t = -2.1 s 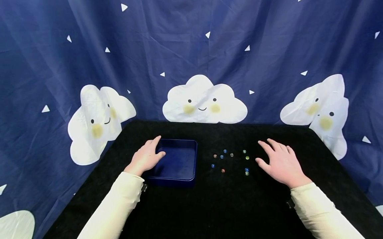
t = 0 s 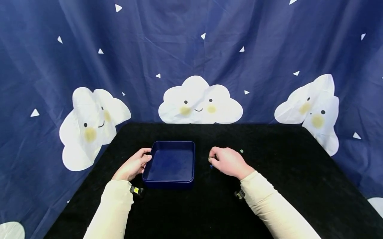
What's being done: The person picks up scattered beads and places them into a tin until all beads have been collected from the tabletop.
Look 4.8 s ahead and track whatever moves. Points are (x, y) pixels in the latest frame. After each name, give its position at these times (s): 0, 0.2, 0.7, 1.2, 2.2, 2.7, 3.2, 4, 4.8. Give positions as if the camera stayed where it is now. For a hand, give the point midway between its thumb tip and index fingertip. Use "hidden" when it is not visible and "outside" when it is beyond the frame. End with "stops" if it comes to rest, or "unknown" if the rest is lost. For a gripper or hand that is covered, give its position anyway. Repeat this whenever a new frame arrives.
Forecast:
yellow-green glass marble: (210, 159) (201, 160) (193, 164) (173, 153) stops
pale green glass marble: (241, 151) (241, 151) (241, 151) (241, 151) (240, 154) (240, 156) (230, 149) (201, 159) (189, 170)
right hand: (210, 160) (200, 161) (190, 166) (196, 161) (241, 149) (239, 157) (230, 151) (201, 161) (188, 172)

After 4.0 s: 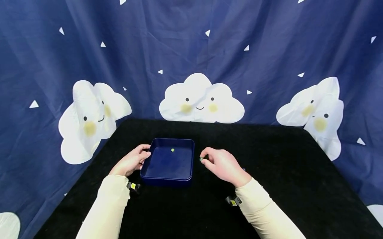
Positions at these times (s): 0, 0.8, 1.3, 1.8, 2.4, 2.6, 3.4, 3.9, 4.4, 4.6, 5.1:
pale green glass marble: (201, 159) (190, 170) (162, 148) stops
right hand: (201, 160) (187, 171) (195, 164) (221, 154) (229, 160) (229, 162) (203, 160) (189, 163) (192, 160) (199, 155) (220, 151)

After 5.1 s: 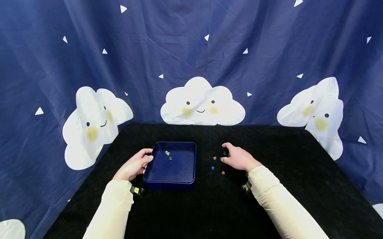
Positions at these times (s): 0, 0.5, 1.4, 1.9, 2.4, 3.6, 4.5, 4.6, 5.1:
right hand: (221, 153) (226, 159) (213, 158) (191, 163) (188, 164) (219, 157) (224, 163) stops

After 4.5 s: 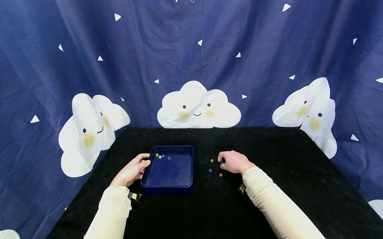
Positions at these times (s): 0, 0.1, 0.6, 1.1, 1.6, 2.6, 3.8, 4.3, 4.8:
light blue glass marble: hidden hidden hidden hidden (207, 161) hidden (165, 161) stops
right hand: (220, 165) (220, 165) (222, 166) (216, 164) (206, 162) (190, 167) (200, 164) (212, 166) (210, 173)

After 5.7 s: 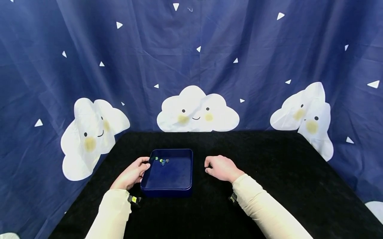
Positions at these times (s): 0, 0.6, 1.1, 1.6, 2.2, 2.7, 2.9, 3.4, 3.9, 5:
right hand: (206, 170) (192, 166) (189, 167) (188, 168) (202, 160) (210, 162) (210, 163) (212, 168) (211, 167) (193, 167)

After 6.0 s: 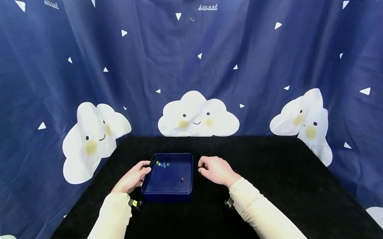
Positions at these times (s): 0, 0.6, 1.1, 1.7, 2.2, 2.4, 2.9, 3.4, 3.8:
red glass marble: (220, 181) (220, 181) hidden hidden (207, 170) (202, 168) (195, 171) (188, 173) (182, 176)
right hand: (198, 170) (216, 174) (220, 181) (220, 183) (207, 171) (201, 169) (192, 168) (186, 170) (191, 168)

